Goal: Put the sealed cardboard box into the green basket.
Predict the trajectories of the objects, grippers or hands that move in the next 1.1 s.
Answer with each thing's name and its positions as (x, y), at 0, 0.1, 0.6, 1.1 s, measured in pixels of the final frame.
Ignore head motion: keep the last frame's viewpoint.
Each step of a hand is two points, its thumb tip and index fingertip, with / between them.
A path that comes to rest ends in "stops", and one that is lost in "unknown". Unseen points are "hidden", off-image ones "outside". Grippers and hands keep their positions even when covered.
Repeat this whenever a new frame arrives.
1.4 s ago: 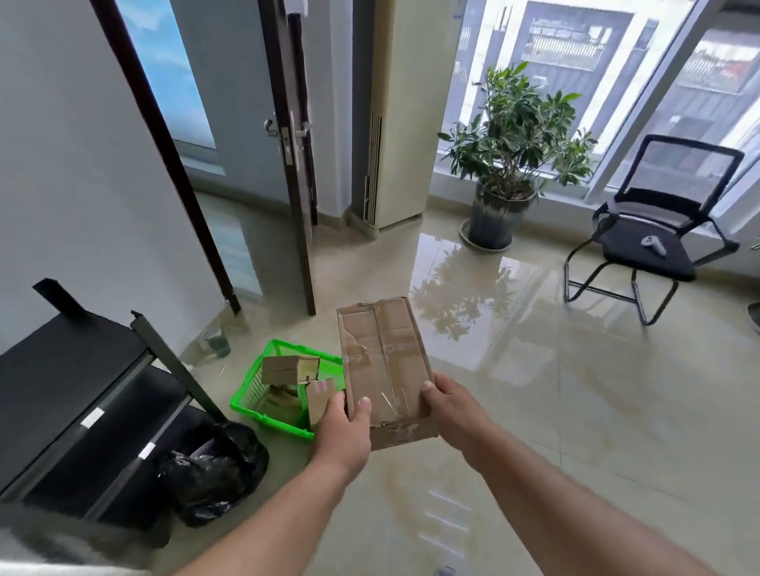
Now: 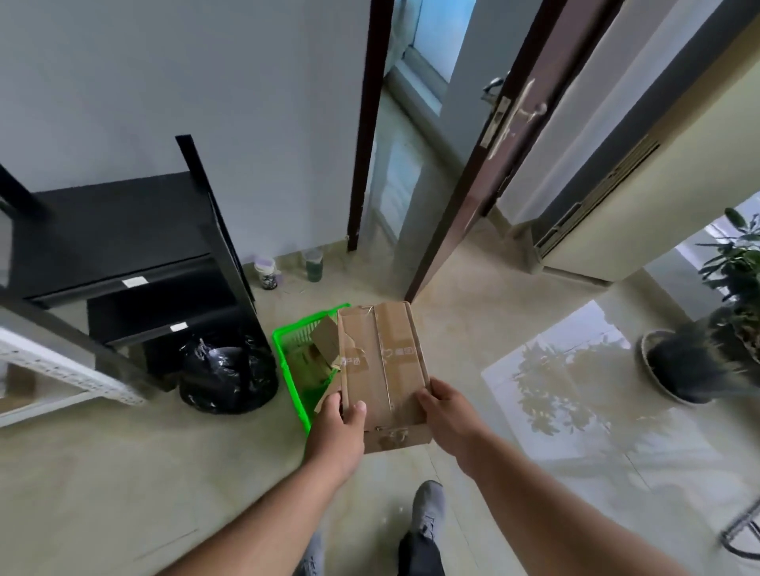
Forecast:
sealed taped cardboard box: (384, 374) (376, 368) (356, 352) (362, 316)
left hand: (361, 401)/(360, 403) (357, 394)/(356, 396) (368, 387)/(358, 389) (358, 396)/(334, 397)
right hand: (422, 396)/(408, 401) (414, 384)/(400, 384) (397, 350)/(385, 340) (417, 325)/(410, 311)

